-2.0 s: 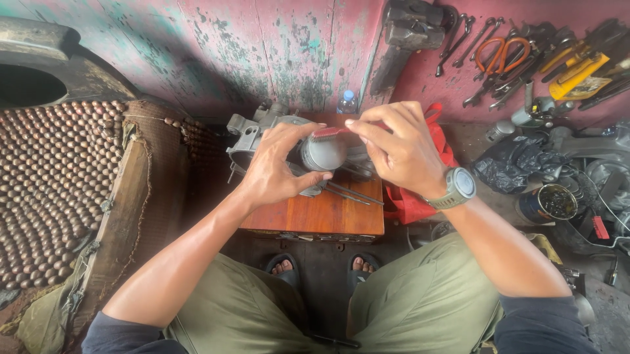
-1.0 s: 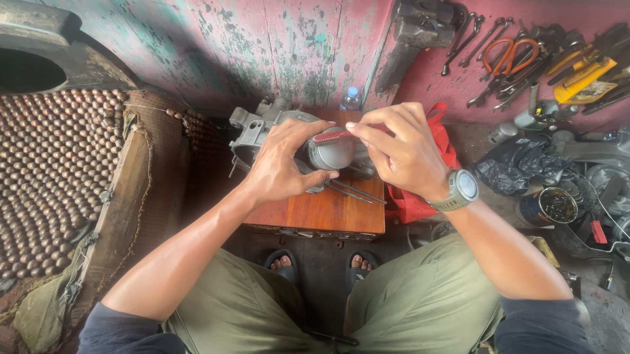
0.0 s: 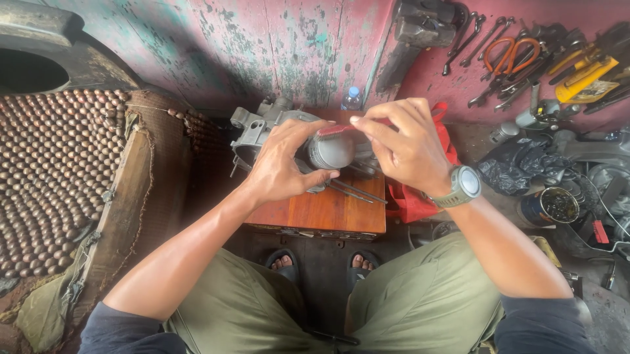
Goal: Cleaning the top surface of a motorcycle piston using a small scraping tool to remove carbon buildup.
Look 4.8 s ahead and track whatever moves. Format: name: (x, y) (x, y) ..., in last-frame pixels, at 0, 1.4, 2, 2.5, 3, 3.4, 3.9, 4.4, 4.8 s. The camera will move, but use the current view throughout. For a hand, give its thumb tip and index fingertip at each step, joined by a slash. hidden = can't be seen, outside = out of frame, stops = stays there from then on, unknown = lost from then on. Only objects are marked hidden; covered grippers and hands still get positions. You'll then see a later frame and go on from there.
gray metal piston: (331, 149) (330, 149) (331, 147) (330, 147) (330, 144) (330, 141) (328, 139) stops
left hand: (338, 174)/(332, 123) (335, 173)/(328, 124) (337, 172)/(331, 122) (336, 172)/(330, 120) (338, 171)/(330, 117) (337, 168)/(327, 115) (336, 165)/(325, 113) (336, 163)/(323, 110) (335, 162)/(322, 108)

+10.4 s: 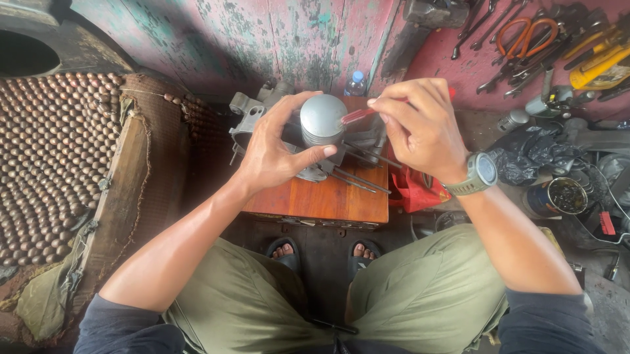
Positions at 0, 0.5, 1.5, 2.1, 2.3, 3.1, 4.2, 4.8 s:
gray metal piston: (323, 120) (322, 120) (323, 119) (324, 122) (326, 125) (335, 138) (323, 118) (322, 115)
small red brush: (363, 113) (365, 112) (359, 121) (365, 110) (365, 109) (358, 109) (351, 128) (368, 108)
left hand: (333, 150)/(319, 94) (333, 150)/(318, 94) (333, 150)/(318, 93) (334, 154)/(321, 96) (336, 155)/(325, 98) (339, 163)/(332, 113) (334, 145)/(316, 93) (331, 144)/(306, 91)
right hand: (384, 108)/(371, 108) (383, 108)/(372, 109) (379, 116)/(366, 115) (384, 107)/(371, 104) (385, 107)/(371, 104) (385, 110)/(369, 108) (380, 117)/(360, 118) (394, 104)/(375, 102)

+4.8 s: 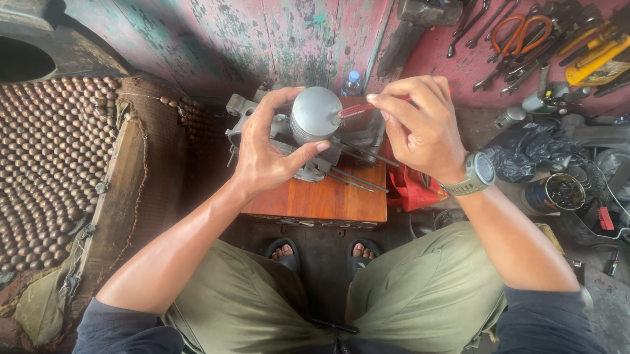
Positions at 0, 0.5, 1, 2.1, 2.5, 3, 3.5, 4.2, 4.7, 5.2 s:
gray metal piston: (316, 115) (327, 132) (326, 135) (324, 131) (323, 129) (314, 113) (319, 122) (322, 132) (316, 119) (318, 120)
small red brush: (362, 107) (362, 99) (350, 111) (364, 96) (350, 115) (351, 116) (366, 98) (351, 107) (350, 118) (365, 99)
left hand: (326, 143)/(300, 91) (333, 154)/(321, 107) (330, 153)/(327, 109) (334, 153)/(321, 103) (332, 148)/(323, 101) (327, 139)/(299, 89) (328, 147)/(301, 97) (329, 149)/(313, 112) (328, 142)/(296, 101) (327, 146)/(293, 103)

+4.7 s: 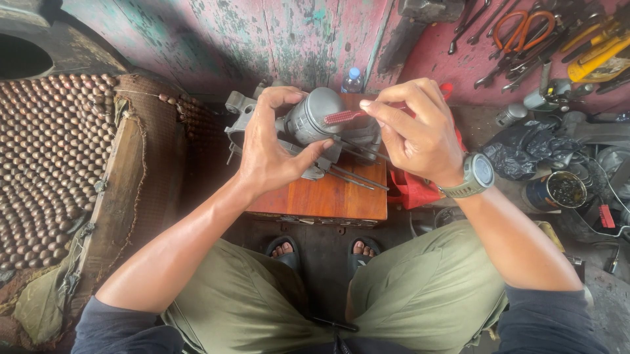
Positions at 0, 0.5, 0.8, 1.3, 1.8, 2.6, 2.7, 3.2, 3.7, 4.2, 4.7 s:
gray metal piston: (316, 116) (318, 117) (329, 134) (325, 132) (313, 113) (327, 133) (327, 133) (315, 118) (316, 114) (327, 134) (311, 111)
small red brush: (350, 115) (366, 96) (362, 97) (352, 105) (357, 109) (362, 96) (359, 99) (350, 117) (365, 97) (357, 102) (354, 111)
left hand: (328, 140)/(296, 98) (327, 144)/(293, 100) (337, 154)/(321, 116) (333, 148)/(323, 112) (326, 137)/(294, 94) (332, 151)/(311, 117) (333, 150)/(313, 118) (329, 140)/(296, 106) (325, 139)/(287, 103) (335, 150)/(320, 121) (325, 136)/(290, 101)
right hand: (383, 110)/(363, 106) (396, 97)/(374, 91) (394, 100)/(372, 91) (388, 107)/(365, 100) (389, 106)/(367, 102) (393, 100)/(372, 91) (391, 104)/(371, 95) (383, 112)/(363, 108) (395, 98)/(374, 91) (389, 104)/(368, 97) (386, 107)/(365, 103)

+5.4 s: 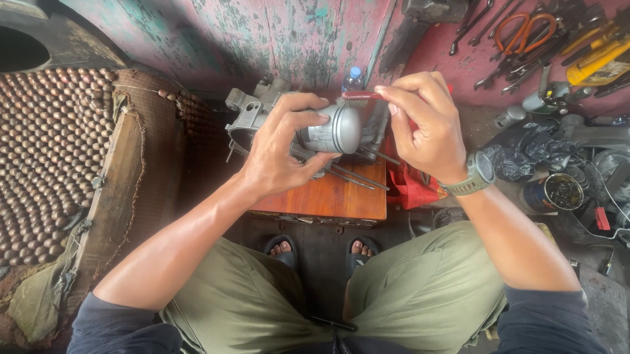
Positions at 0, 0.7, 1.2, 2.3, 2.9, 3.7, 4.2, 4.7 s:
gray metal piston: (331, 130) (317, 108) (332, 130) stops
small red brush: (367, 95) (366, 103) (369, 93) (368, 98) (370, 99) (371, 101) (357, 124) (365, 115)
left hand: (337, 147)/(323, 117) (328, 133)/(292, 96) (339, 149)/(321, 117) (340, 152)/(321, 116) (338, 149)/(317, 114) stops
right hand: (397, 98)/(375, 90) (395, 101)/(373, 96) (397, 97)/(378, 89) (393, 101)/(375, 95) (394, 99)/(377, 94) (393, 99)/(376, 96) (383, 113)/(366, 114) (390, 107)/(373, 107)

